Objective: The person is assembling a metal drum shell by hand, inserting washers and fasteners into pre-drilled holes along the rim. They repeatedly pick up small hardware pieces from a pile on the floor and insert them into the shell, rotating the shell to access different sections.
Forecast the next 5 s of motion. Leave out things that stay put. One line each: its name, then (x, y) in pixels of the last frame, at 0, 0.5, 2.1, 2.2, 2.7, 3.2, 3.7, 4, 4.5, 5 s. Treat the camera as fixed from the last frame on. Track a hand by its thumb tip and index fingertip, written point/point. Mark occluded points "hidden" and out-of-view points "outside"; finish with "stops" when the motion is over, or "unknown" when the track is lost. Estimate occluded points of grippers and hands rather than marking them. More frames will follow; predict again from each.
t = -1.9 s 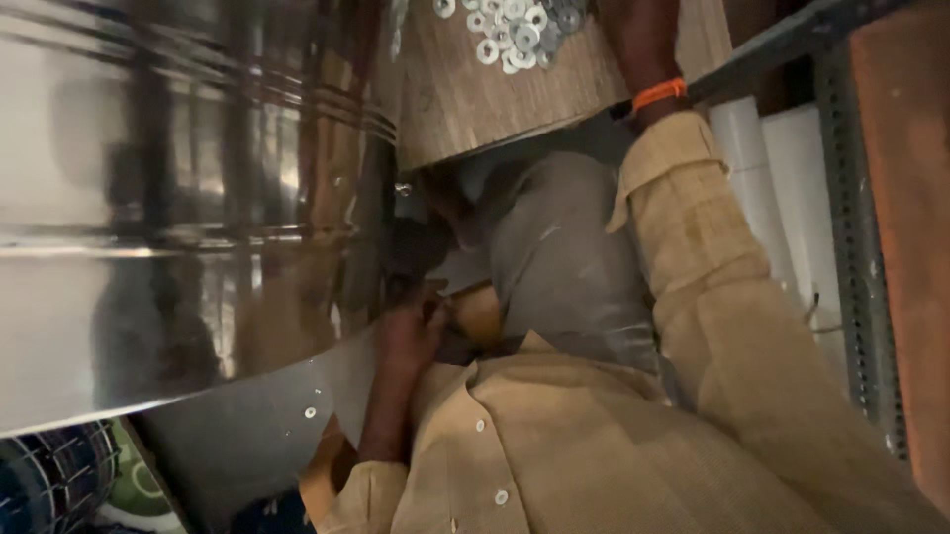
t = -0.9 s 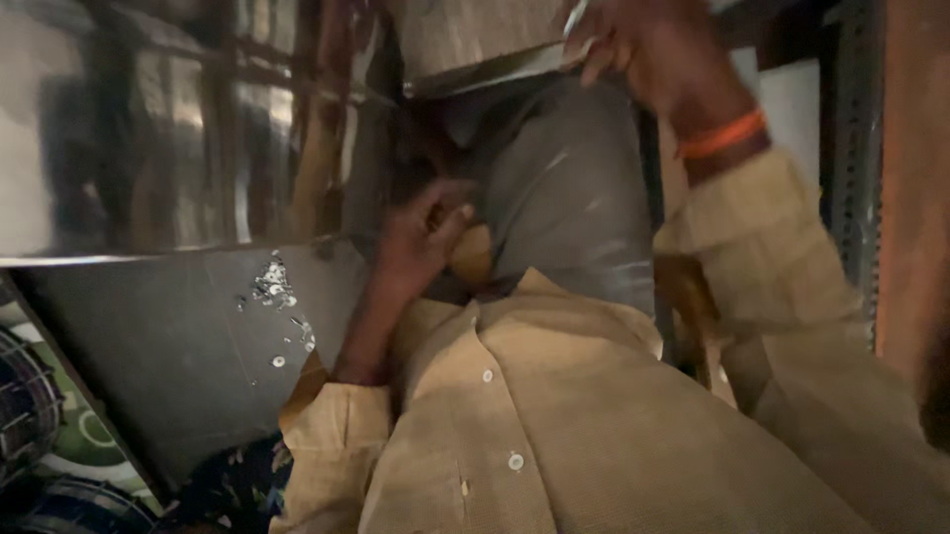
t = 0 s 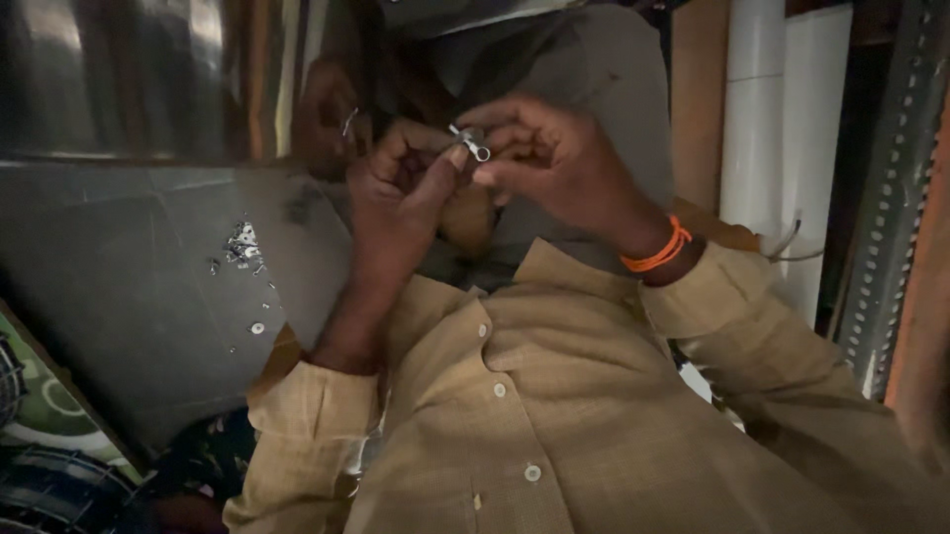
shiny steel drum shell: (178, 77) (178, 77) (178, 77) (178, 77) (178, 77) (178, 77) (178, 77) (178, 77) (178, 77) outside
eye bolt with wide washer: (471, 144) (483, 137) (695, 115) (684, 98) outside outside outside outside outside outside
small metal nut: hidden hidden hidden hidden (497, 154) (409, 164) (300, 177) (286, 129) hidden hidden
left hand: (457, 154)/(457, 153) (487, 162)/(474, 153) outside outside (501, 170)/(511, 165) (333, 200)/(356, 193) (302, 187)/(322, 148) (280, 134)/(296, 123) outside outside
right hand: (482, 173)/(466, 123) (508, 144)/(506, 125) (711, 106)/(698, 104) (702, 95)/(691, 91) outside outside outside outside outside outside

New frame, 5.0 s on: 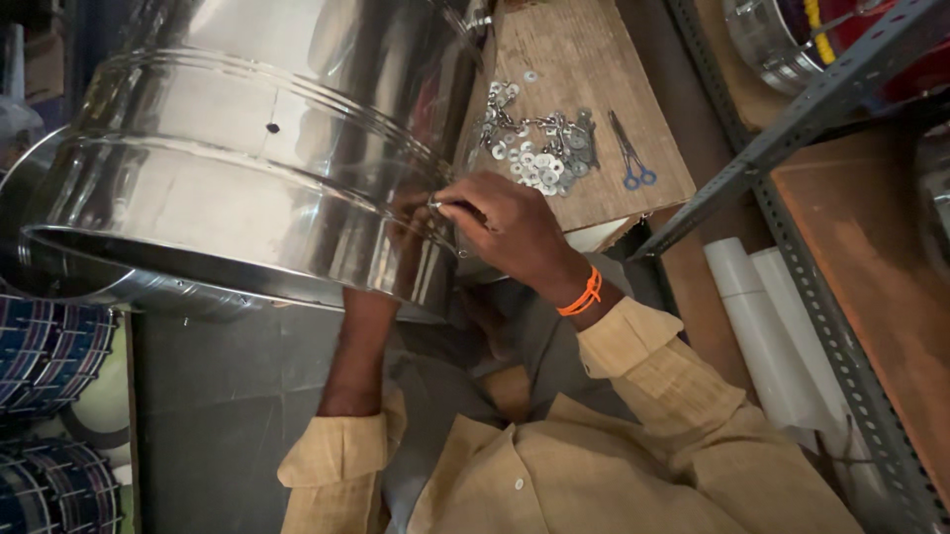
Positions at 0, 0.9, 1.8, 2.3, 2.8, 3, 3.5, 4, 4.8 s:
left hand: (426, 210)/(425, 199) (419, 215)/(427, 203) (419, 225)/(417, 204) (415, 221)/(420, 200) (418, 220)/(420, 196) (419, 220)/(423, 203) (416, 225)/(419, 212) (420, 217)/(422, 205) (414, 227)/(416, 212)
right hand: (445, 208)/(445, 194) (441, 214)/(443, 199) (441, 228)/(443, 206) (433, 218)/(449, 204) (436, 223)/(444, 198) (437, 217)/(450, 203) (436, 213)/(452, 203) (433, 215)/(451, 208) (432, 220)/(456, 216)

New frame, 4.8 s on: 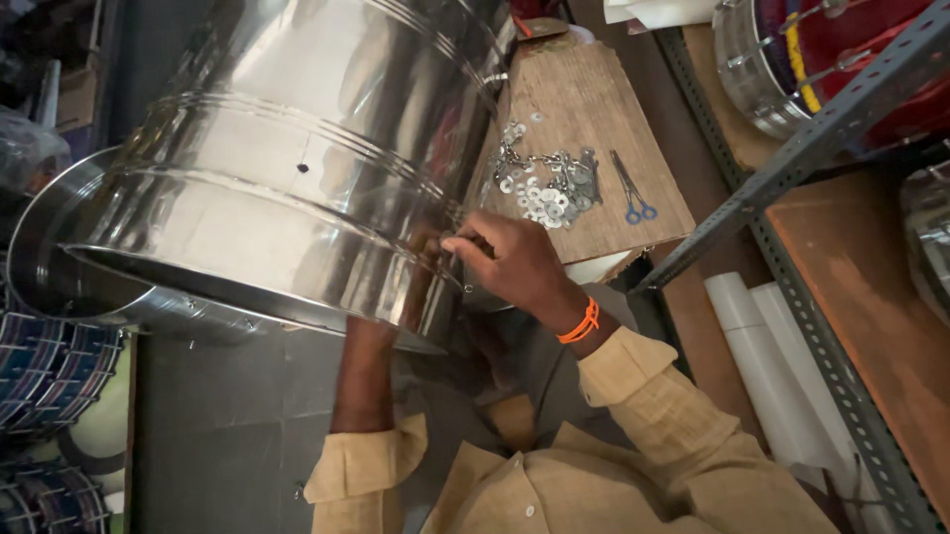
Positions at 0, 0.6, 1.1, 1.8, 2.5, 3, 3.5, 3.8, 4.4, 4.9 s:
shiny steel drum shell: (300, 175) (311, 144) (319, 165) (321, 191) (329, 184) (319, 198) (330, 194) (319, 185) (317, 187) (298, 180)
eye bolt with wide washer: (444, 242) (448, 236) (455, 243) (455, 252) (474, 242) (467, 247) (475, 252) (474, 237) (459, 254) (454, 245)
left hand: (430, 250)/(432, 237) (443, 251)/(441, 223) (440, 249)/(435, 217) (456, 247)/(452, 212) (466, 244)/(456, 227) (463, 250)/(459, 229) (469, 247)/(466, 220) (464, 239)/(467, 222) (462, 251)/(460, 229) (453, 251)/(441, 214)
right hand: (448, 244)/(470, 240) (476, 246)/(456, 226) (459, 250)/(467, 239) (468, 265)/(481, 245) (479, 246)/(499, 268) (475, 242)/(486, 261) (483, 262)/(498, 253) (476, 230)/(492, 258) (467, 271)/(487, 249) (464, 253)/(477, 249)

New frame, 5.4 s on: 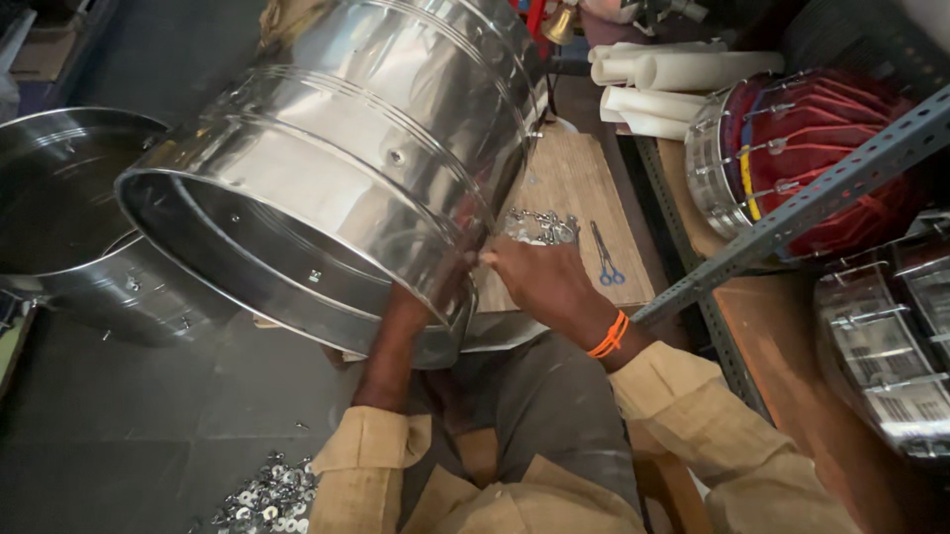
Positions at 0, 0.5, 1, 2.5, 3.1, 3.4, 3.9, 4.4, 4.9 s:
shiny steel drum shell: (338, 171) (342, 170) (336, 175) (358, 184) (347, 208) (338, 206) (340, 198) (329, 202) (348, 184)
left hand: (469, 263)/(471, 227) (467, 259)/(467, 244) (464, 249)/(465, 235) (465, 257)/(468, 236) (457, 256)/(462, 237) (458, 260)/(453, 241) (458, 257)/(466, 226) (445, 284)/(444, 262) (411, 334)/(452, 262)

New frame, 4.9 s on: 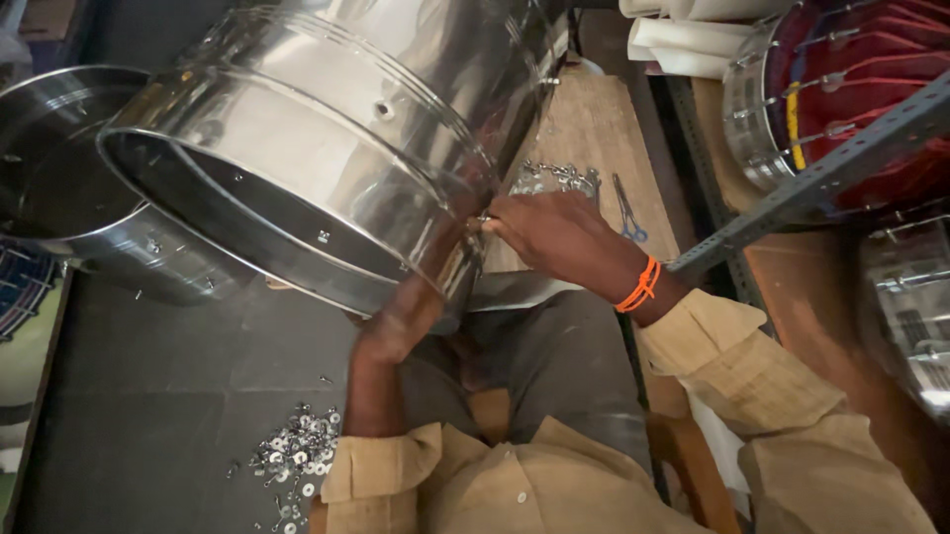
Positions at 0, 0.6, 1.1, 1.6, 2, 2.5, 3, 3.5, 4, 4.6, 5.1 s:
shiny steel drum shell: (335, 151) (335, 153) (331, 166) (333, 155) (330, 148) (327, 155) (343, 139) (326, 145) (353, 161) (353, 140) (316, 158)
eye bolt with wide washer: (484, 220) (478, 218) (475, 224) (479, 222) (483, 219) (478, 224) (530, 251) (530, 251) (530, 251) hidden hidden
left hand: (413, 311)/(456, 231) (467, 281)/(457, 214) (464, 280)/(448, 220) (467, 284)/(453, 227) (468, 283)/(460, 232) (458, 279)/(449, 218) (476, 297)/(458, 271) (421, 245)/(401, 217) (365, 204)/(334, 172) (457, 288)/(440, 268) (417, 269)/(402, 250)
right hand: (488, 229)/(496, 216) (488, 209)/(500, 238) (500, 239)/(506, 209) (512, 223)/(504, 214) (487, 230)/(507, 219) (477, 218)/(481, 242) (513, 350)/(519, 346) (512, 358)/(517, 348) (513, 364)/(515, 355) (521, 363)/(521, 355) (525, 366)/(522, 357)

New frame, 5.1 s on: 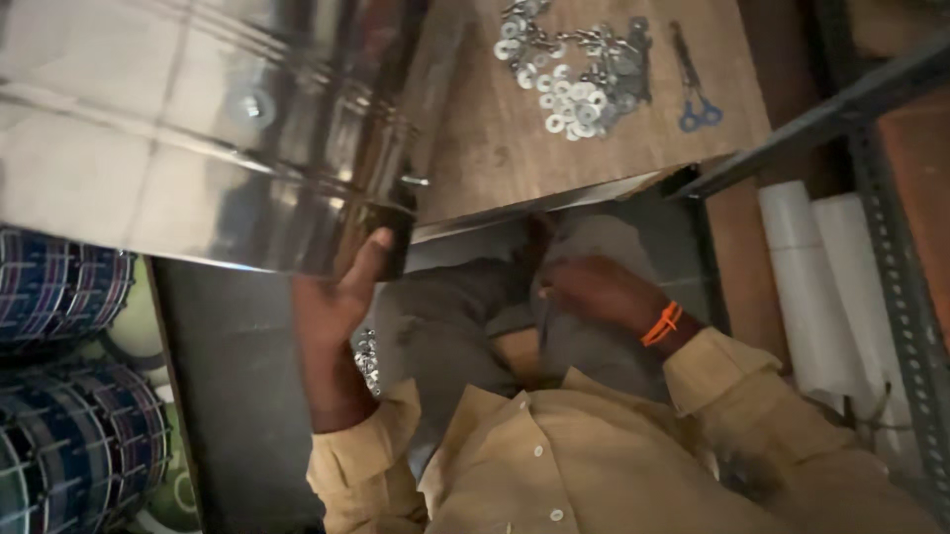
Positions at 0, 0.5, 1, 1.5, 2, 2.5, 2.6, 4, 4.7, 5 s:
shiny steel drum shell: (208, 131) (201, 156) (302, 138) (421, 100) (383, 110) (209, 115) (233, 105) (290, 107) (288, 65) (288, 65)
small steel eye bolt: hidden hidden hidden hidden hidden hidden hidden (530, 31) (583, 39) hidden
left hand: (381, 235)/(360, 212) (391, 259)/(368, 230) (464, 257)/(446, 258) (261, 279)/(315, 186) (52, 96)/(94, 83) (271, 142)/(275, 121) (318, 157)/(322, 165) (481, 234)/(467, 247) (446, 307)/(437, 306) (459, 310)/(441, 324)
right hand: (548, 297)/(545, 286) (541, 298)/(544, 285) (543, 292)/(534, 273) (551, 251)/(552, 236) (492, 289)/(558, 191) (437, 261)/(445, 240) (428, 267)/(431, 248) (513, 72)/(517, 51) (602, 30)/(604, 38) (676, 42)/(669, 50)

